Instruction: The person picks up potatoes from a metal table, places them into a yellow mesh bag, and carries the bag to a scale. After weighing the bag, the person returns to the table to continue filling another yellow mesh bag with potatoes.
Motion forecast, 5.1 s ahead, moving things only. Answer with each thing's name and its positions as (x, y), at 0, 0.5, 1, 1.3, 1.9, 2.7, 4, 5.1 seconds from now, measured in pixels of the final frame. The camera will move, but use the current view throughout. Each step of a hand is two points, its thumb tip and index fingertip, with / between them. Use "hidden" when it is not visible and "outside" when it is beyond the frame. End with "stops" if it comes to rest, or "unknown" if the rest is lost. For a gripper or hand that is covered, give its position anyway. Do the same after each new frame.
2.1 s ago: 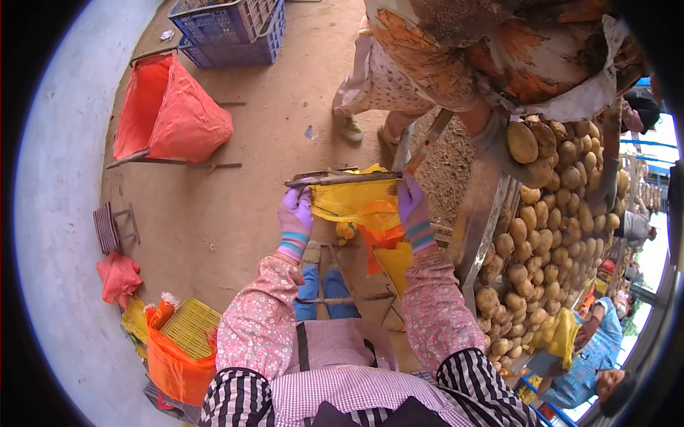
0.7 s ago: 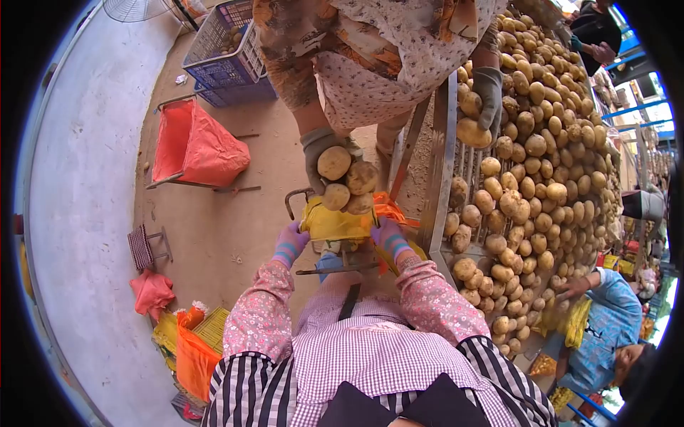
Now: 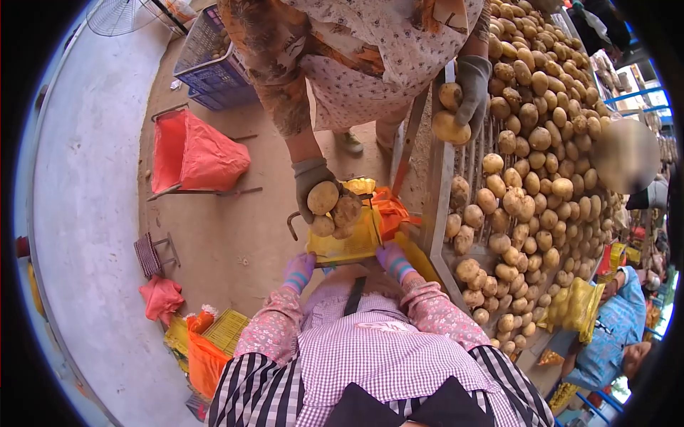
yellow mesh bag: (347, 237) (342, 235) (342, 224) stops
handful of potatoes: hidden hidden hidden hidden hidden hidden (506, 261) (471, 304)
left hand: (312, 252)/(309, 256) (309, 252)/(308, 247) (314, 244)/(312, 249) (315, 249)/(312, 252) (305, 253)/(303, 249) (499, 271)/(507, 257) (518, 281)/(534, 269) (502, 332)/(506, 312)
right hand: (376, 247)/(379, 248) (373, 244)/(375, 245) (433, 279)/(438, 267) (464, 276)/(474, 266) (515, 296)/(527, 295) (550, 267)/(562, 261) (518, 298)/(531, 293) (506, 308)/(502, 308)

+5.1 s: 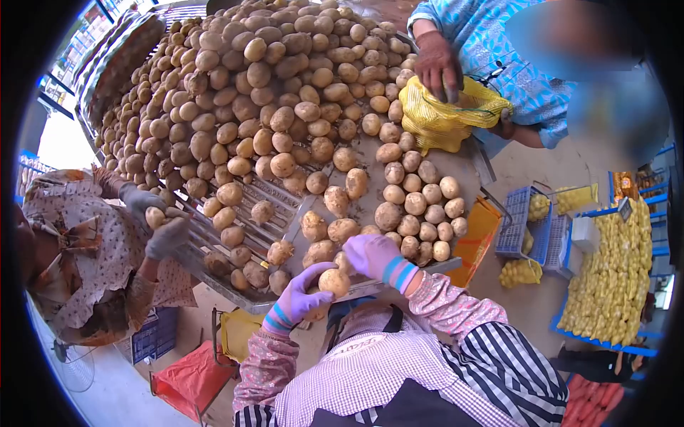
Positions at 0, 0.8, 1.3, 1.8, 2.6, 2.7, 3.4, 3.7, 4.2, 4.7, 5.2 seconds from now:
handful of potatoes: (336, 278) (316, 275) (256, 345) (244, 331) hidden hidden hidden hidden hidden hidden hidden
handful of potatoes: hidden hidden hidden hidden hidden hidden (252, 253) (236, 195) (249, 224) (277, 247) (277, 243)
handful of potatoes: hidden hidden hidden hidden hidden hidden hidden hidden hidden (315, 257) (319, 191)
left hand: (333, 294)/(333, 265) (271, 287)/(300, 266) (222, 363)/(234, 334) (234, 354)/(243, 344) (265, 293)/(238, 274) (279, 276)/(248, 254) (253, 263)/(247, 238) (249, 218)/(236, 181) (268, 238)/(246, 208) (293, 270)/(283, 238) (291, 258)/(280, 237)
right hand: (346, 250)/(352, 249) (308, 265)/(301, 244) (235, 349)/(231, 322) (223, 276)/(207, 256) (326, 268)/(333, 240) (306, 271)/(319, 233) (317, 229)/(315, 216) (291, 239)/(297, 215) (334, 260)/(331, 236) (328, 269)/(304, 243) (320, 211)/(312, 169)

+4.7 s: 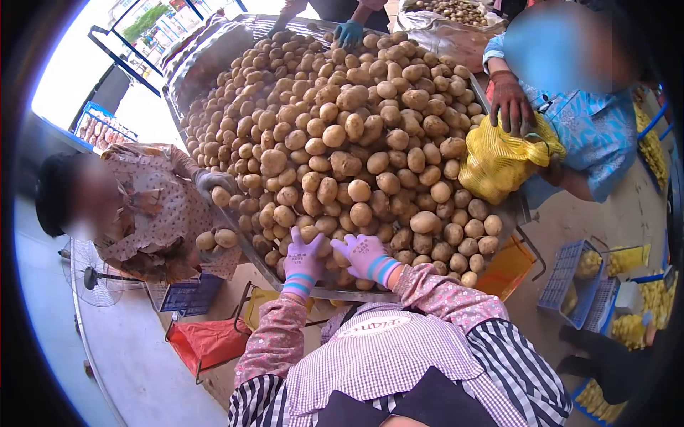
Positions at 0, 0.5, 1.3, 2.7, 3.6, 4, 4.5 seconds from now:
handful of potatoes: (313, 240) (313, 236) (261, 272) hidden hidden hidden hidden
handful of potatoes: (342, 256) (352, 200) (293, 237) hidden hidden hidden hidden
handful of potatoes: hidden hidden hidden hidden (279, 175) (294, 171) (262, 217)
handful of potatoes: hidden hidden hidden hidden hidden (318, 152) (326, 181)
left hand: (322, 263)/(320, 234) (321, 252)/(317, 232) (243, 272)/(263, 262) (291, 222)/(277, 206) (285, 179)/(279, 159) (298, 190)/(295, 168) (234, 218)/(263, 205)
right hand: (350, 269)/(335, 242) (349, 216)/(351, 181) (291, 230)/(293, 219) (311, 211)/(300, 192) (312, 210)/(307, 187) (315, 162)/(323, 140) (319, 192)/(326, 169)

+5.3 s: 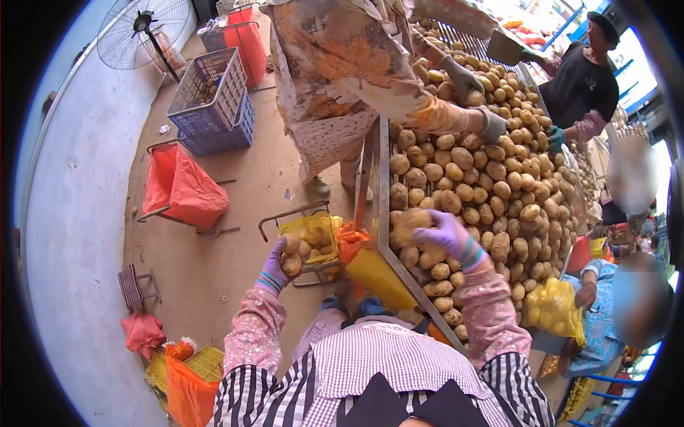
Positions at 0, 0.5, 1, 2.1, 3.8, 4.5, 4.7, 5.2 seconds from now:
handful of potatoes: (294, 254) (316, 243) hidden hidden hidden hidden hidden hidden
handful of potatoes: hidden hidden hidden (458, 245) (440, 295) (303, 257) (302, 247) hidden
handful of potatoes: hidden hidden hidden (490, 287) (513, 330) (341, 259) (321, 246) hidden
left hand: (279, 236)/(295, 239) (296, 247)/(297, 248) (457, 217)/(468, 197) (453, 260)/(462, 240) (438, 280)/(453, 283) (301, 245)/(313, 242) (291, 240)/(299, 240) (306, 226)/(309, 226)
right hand: (414, 234)/(409, 217) (357, 240)/(352, 233) (459, 285)/(450, 277) (489, 286)/(501, 280) (519, 330)/(515, 318) (339, 245)/(330, 245) (338, 242)/(337, 242) (453, 269)/(452, 263)

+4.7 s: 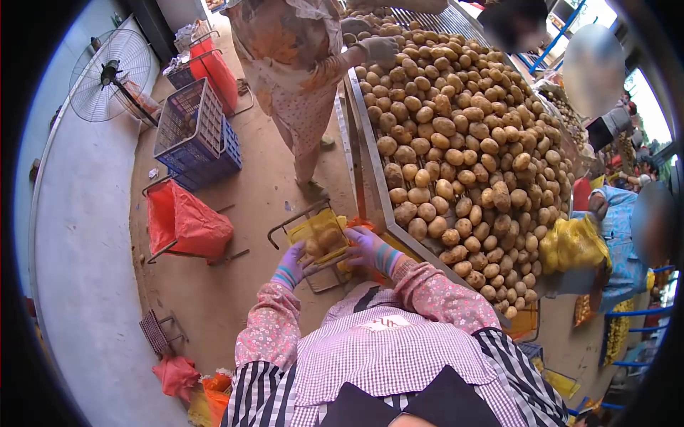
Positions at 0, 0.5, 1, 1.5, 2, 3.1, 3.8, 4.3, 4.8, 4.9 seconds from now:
brown potato: hidden (455, 236) (478, 191) hidden hidden hidden hidden hidden hidden hidden
pair of potatoes: hidden hidden hidden hidden hidden (497, 152) (485, 178) (390, 234) (330, 261) (322, 252)
handful of potatoes: hidden hidden hidden hidden hidden hidden hidden (456, 125) (442, 132) (440, 132)
left hand: (301, 241)/(309, 241) (313, 224)/(316, 224) (402, 213)/(404, 210) (456, 211)/(458, 202) (476, 206)/(477, 195) (491, 160)/(493, 144) (478, 177)/(481, 168) (383, 221)/(399, 222) (318, 254)/(331, 251) (311, 252)/(321, 249)
right hand: (347, 230)/(346, 231) (462, 228)/(460, 224) (471, 203)/(483, 182) (487, 211)/(496, 195) (505, 202)/(508, 191) (483, 215)/(488, 210) (482, 213)/(488, 209) (451, 134)/(461, 121) (438, 132)/(444, 115) (438, 132)/(443, 114)

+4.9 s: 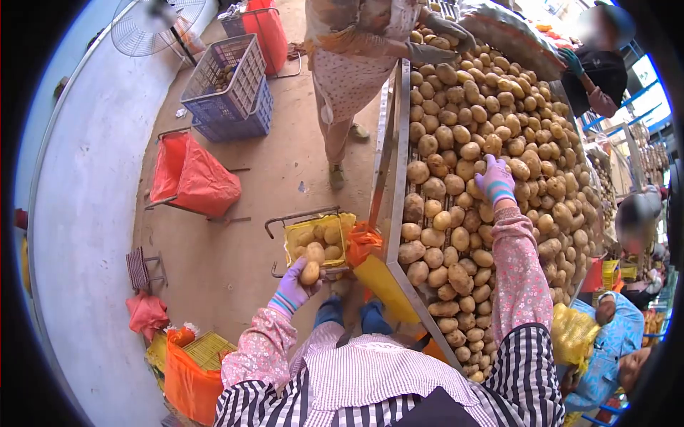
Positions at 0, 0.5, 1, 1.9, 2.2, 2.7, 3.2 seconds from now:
yellow mesh bag: (318, 239) (318, 239) (313, 243) (318, 244) (319, 243) (317, 246) (309, 228)
handful of potatoes: (480, 177) (373, 230) hidden hidden hidden hidden hidden
left hand: (301, 259)/(313, 258) (283, 248)/(275, 242) (293, 251)/(288, 249) (297, 257)/(291, 259) (299, 260)/(295, 260) (293, 262)/(289, 262) (282, 248)/(272, 250)
right hand: (477, 177)/(489, 159) (367, 222)/(377, 200) (332, 258)/(337, 252) (283, 290)/(286, 284) (274, 269)/(273, 265) (276, 269)/(276, 271) (275, 267)/(280, 277)

